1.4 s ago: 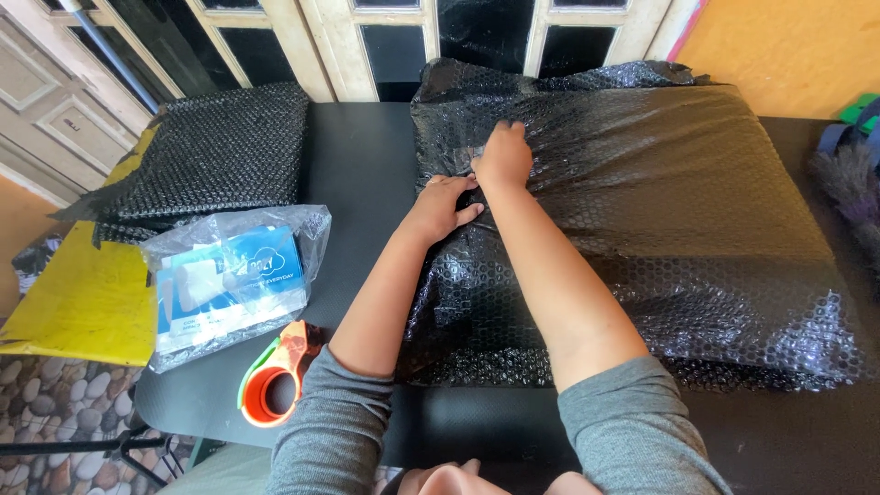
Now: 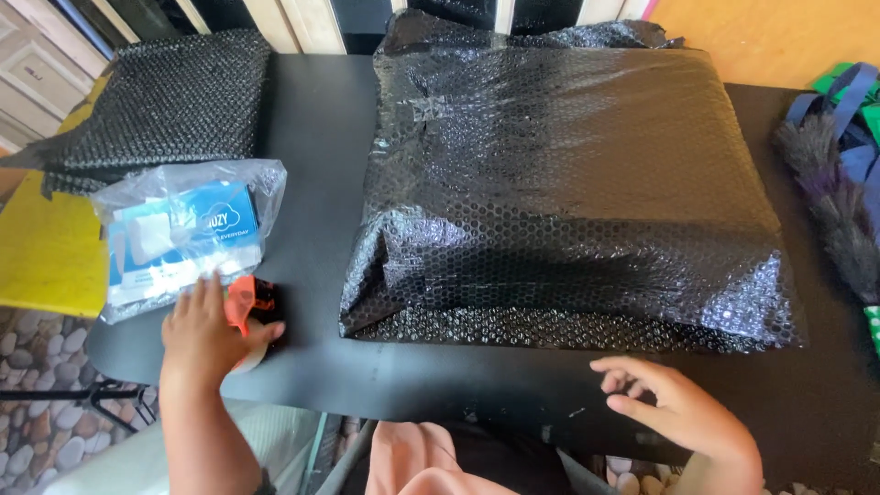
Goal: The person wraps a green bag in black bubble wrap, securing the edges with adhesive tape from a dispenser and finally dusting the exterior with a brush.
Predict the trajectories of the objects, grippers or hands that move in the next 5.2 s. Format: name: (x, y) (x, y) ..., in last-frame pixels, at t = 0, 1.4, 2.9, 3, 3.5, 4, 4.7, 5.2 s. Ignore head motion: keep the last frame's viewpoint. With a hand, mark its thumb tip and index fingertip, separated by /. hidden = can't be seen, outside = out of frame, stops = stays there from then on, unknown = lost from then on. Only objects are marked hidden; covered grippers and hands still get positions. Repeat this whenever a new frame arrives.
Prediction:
orange tape dispenser: (247, 313) (510, 401) (496, 420) (497, 420) (499, 429) (523, 404) (551, 396) (525, 380)
strip of clear tape: hidden hidden hidden hidden hidden (732, 408) outside outside
left hand: (284, 323)/(221, 264) (521, 451)/(505, 361) (490, 455)/(480, 447) (489, 457)/(480, 447) (490, 463)/(480, 451) (529, 443)/(517, 428) (559, 436)/(537, 429) (538, 432)/(526, 419)
right hand: (606, 398)/(586, 366) (536, 373)/(548, 375) (585, 382)/(604, 382) (581, 381)/(602, 382) (550, 391)/(573, 396) (746, 407)/(752, 423) outside (615, 373)/(635, 340)

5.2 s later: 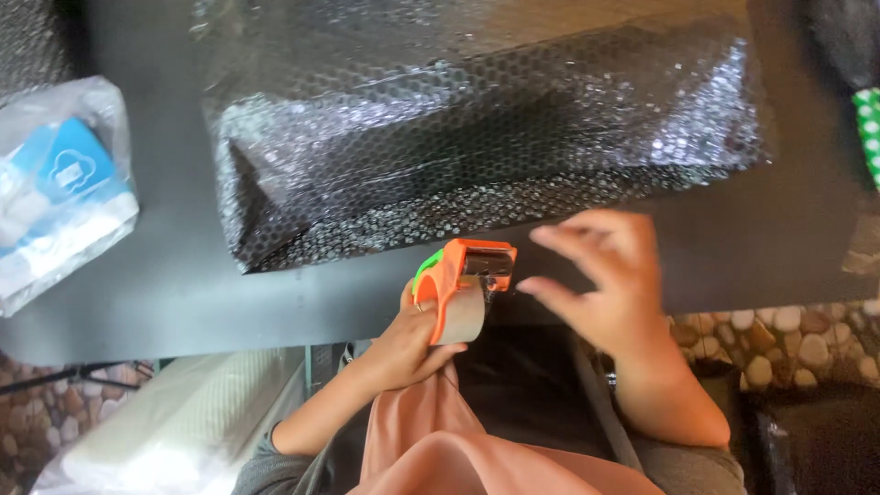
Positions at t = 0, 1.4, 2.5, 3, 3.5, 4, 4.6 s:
orange tape dispenser: (459, 289) (449, 316) (472, 337) (498, 322) (490, 298) (455, 272) (441, 279)
strip of clear tape: hidden (506, 297) (534, 281) outside (877, 289) stops
left hand: (465, 347)/(455, 333) (451, 371)/(424, 357) (467, 383)/(445, 361) (483, 368)/(453, 347) (479, 348)/(452, 333) (458, 330)/(457, 291) (460, 334)/(452, 308)
right hand: (530, 274)/(548, 232) (537, 282)/(557, 283) (522, 290)/(548, 302) (871, 288)/(862, 303) (853, 290)/(825, 301) (644, 260)/(666, 241) (468, 282)/(479, 289)

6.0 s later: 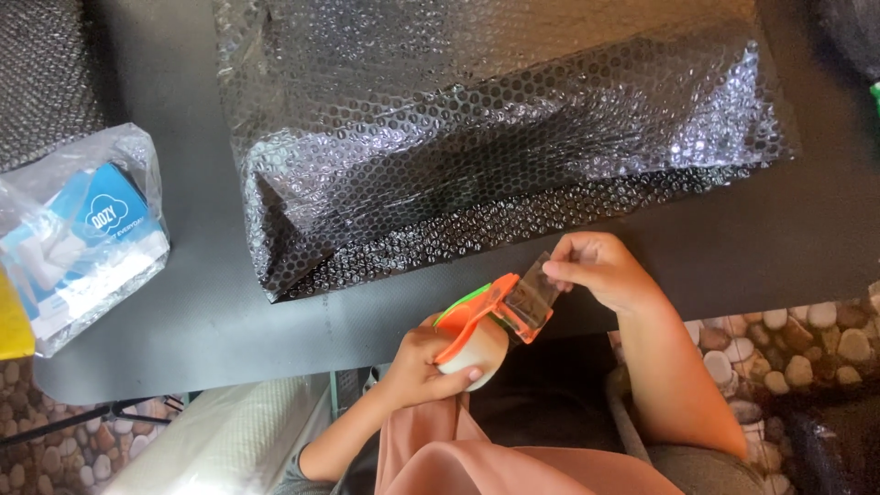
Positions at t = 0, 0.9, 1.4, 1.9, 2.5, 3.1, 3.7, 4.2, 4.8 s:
orange tape dispenser: (481, 330) (516, 318) (510, 302) (486, 275) (445, 287) (455, 293) (479, 309) (479, 320) (502, 309)
strip of clear tape: (540, 279) (825, 286) (817, 286) (850, 279) stops
strip of clear tape: hidden hidden hidden hidden hidden hidden (550, 276) (538, 287) (658, 266)
left hand: (481, 369)/(446, 371) (503, 365)/(486, 347) (501, 348)/(465, 345) (491, 330)/(489, 317) (466, 340)/(450, 326) (467, 349)/(449, 337) (480, 365)/(445, 355) (469, 363)/(442, 353) (495, 374)/(493, 344)
right hand: (541, 271)/(554, 273) (816, 292)/(816, 314) (835, 292)/(809, 306) (744, 272)/(777, 261) (469, 266)/(483, 273) (501, 298)/(515, 292) (558, 273)/(584, 274) (529, 268)/(561, 265) (664, 278)/(669, 285)

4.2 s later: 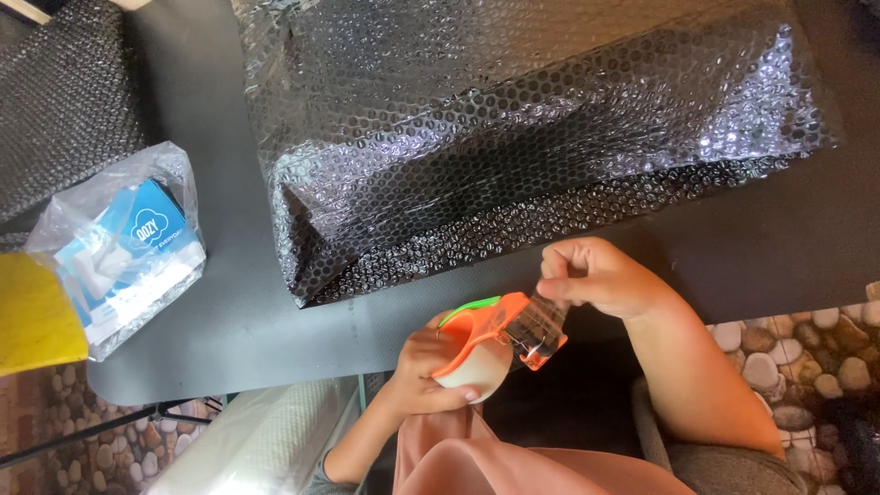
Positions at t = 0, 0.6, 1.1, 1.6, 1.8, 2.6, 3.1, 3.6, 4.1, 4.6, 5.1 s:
orange tape dispenser: (488, 344) (513, 331) (546, 330) (521, 298) (516, 299) (507, 300) (509, 305) (511, 306) (516, 313) (517, 311) (508, 306)
strip of clear tape: (547, 311) (669, 285) (830, 305) (842, 306) stops
strip of clear tape: hidden hidden hidden hidden hidden hidden hidden (579, 267) (564, 268) (565, 271) (805, 210)
left hand: (478, 390)/(452, 378) (506, 400)/(505, 367) (532, 371)/(510, 357) (521, 345)/(499, 338) (517, 347)/(500, 339) (518, 352)/(507, 339) (516, 364)/(498, 345) (511, 358)/(493, 347) (520, 363)/(502, 354) (522, 361)/(501, 349) (511, 354)/(504, 336)
right hand: (539, 289)/(572, 285) (687, 293)/(692, 301) (840, 305)/(835, 328) (874, 332)/outside (682, 290)/(721, 267) (542, 307)/(557, 317) (567, 327)/(565, 330) (578, 262)/(591, 259) (550, 265)/(568, 262) (552, 262)/(570, 264) (786, 230)/(809, 230)

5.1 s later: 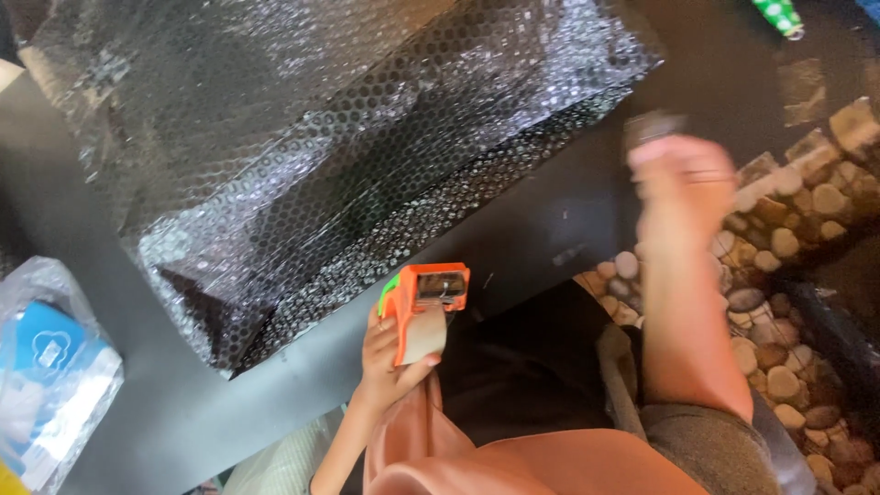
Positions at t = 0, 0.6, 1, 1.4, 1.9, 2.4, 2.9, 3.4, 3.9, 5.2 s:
orange tape dispenser: (421, 311) (420, 302) (415, 300) (417, 296) (408, 306) (413, 314) (419, 306) (432, 308) (438, 304) (433, 309)
strip of clear tape: (652, 131) outside outside stops
strip of clear tape: hidden hidden hidden hidden hidden hidden hidden (459, 246) (467, 247) (469, 224)
left hand: (435, 357)/(426, 340) (432, 343)/(417, 340) (425, 343)/(419, 342) (440, 348)/(433, 313) (448, 355)/(438, 331) (450, 352)/(441, 332) (451, 362)/(437, 341) (448, 369)/(436, 355) (450, 355)/(438, 351) (443, 354)/(429, 342)
right hand: (643, 153)/(660, 148) outside outside (706, 135)/(730, 104) (437, 278)/(442, 259) (438, 309)/(450, 318) (452, 300)/(469, 296) (482, 229)/(495, 231) (467, 238)/(488, 235) (468, 228)/(482, 223)

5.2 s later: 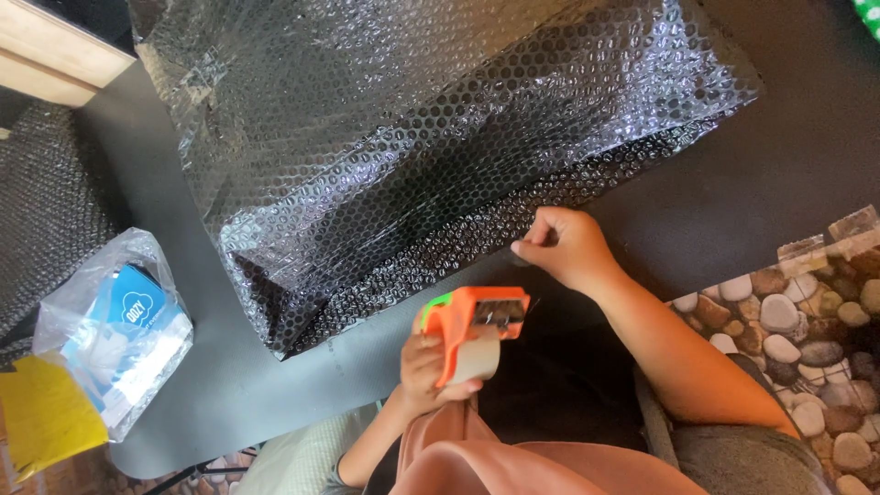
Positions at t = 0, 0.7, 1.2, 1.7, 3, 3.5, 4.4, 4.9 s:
orange tape dispenser: (472, 331) (467, 294) (464, 298) (233, 344) (124, 353) stops
large black bubble-wrapped package: (426, 138) (426, 138) (426, 138) (426, 138) (400, 91) (389, 82) (370, 63) (373, 54)
strip of clear tape: (520, 252) (805, 263) (807, 258) (683, 241) stops
left hand: (476, 377)/(464, 362) (467, 347)/(456, 340) (461, 353)/(456, 339) (267, 376)/(205, 331) (411, 208)/(386, 170) (397, 201)/(392, 165) (383, 195)/(357, 164) (363, 130)/(356, 129)
right hand: (517, 249)/(532, 246) (788, 266)/(802, 309) (786, 253)/(800, 293) (738, 285)/(756, 295) (465, 210)/(440, 186) (420, 141)/(424, 149) (382, 122)/(384, 125) (392, 170)/(380, 166)

